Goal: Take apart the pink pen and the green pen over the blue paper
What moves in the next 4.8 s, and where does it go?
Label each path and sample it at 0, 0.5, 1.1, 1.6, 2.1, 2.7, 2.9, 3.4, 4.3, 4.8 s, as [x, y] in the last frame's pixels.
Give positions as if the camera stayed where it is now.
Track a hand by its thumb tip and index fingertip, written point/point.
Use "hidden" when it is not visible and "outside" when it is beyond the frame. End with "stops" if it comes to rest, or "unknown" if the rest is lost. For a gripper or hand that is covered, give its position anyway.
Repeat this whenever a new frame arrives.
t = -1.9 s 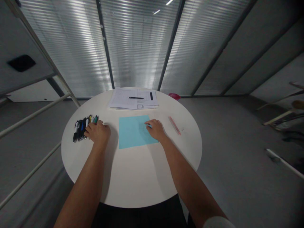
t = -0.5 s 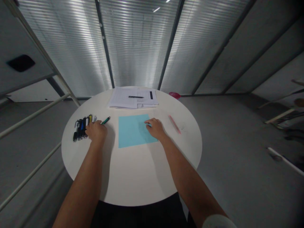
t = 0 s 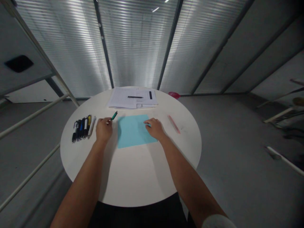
green pen barrel: [113, 117] [135, 126] [135, 121] stops
left hand: [111, 121]/[112, 119] [131, 128]/[134, 126] [124, 120]/[124, 121] stops
right hand: [147, 125]/[144, 123] [141, 123]/[140, 124] [146, 119]/[145, 120] stops

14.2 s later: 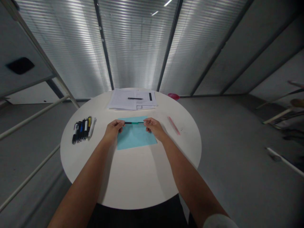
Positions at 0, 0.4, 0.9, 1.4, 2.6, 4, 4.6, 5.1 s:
green pen barrel: [135, 123] [135, 123] [135, 123] [135, 123] [139, 118] [140, 119] [147, 118] [145, 122]
left hand: [124, 122]/[124, 125] [124, 122]/[124, 125] [124, 122]/[124, 125] [124, 122]/[124, 125] [125, 127]/[126, 125] [122, 120]/[121, 122] stops
right hand: [144, 123]/[144, 121] [144, 122]/[144, 122] [144, 122]/[144, 122] [144, 121]/[144, 123] [148, 118]/[148, 120] [151, 117]/[150, 119] [159, 112]/[157, 117] [154, 114]/[153, 118]

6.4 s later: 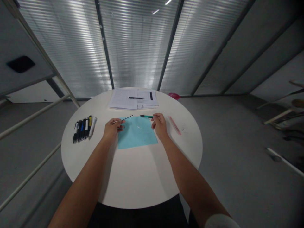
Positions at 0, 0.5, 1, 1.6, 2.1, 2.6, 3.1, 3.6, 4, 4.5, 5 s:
green pen barrel: [148, 117] [142, 120] stops
thin ink refill: [127, 118] [131, 120] [133, 123] [135, 124] [135, 121] [136, 122] stops
left hand: [123, 121]/[120, 121] [127, 123]/[124, 122] [129, 124]/[127, 124] [129, 124]/[128, 124] [127, 123]/[125, 124] [123, 125]/[124, 123] [123, 124]/[125, 123] [117, 120]/[119, 120] stops
right hand: [155, 116]/[154, 116] [148, 126]/[146, 122] [145, 128]/[143, 122] [144, 123]/[142, 125] [146, 122]/[145, 122] [144, 123]/[142, 123] [145, 124]/[143, 122] [152, 119]/[150, 118] [147, 124]/[144, 121] [144, 127]/[143, 123] [144, 127]/[143, 123]

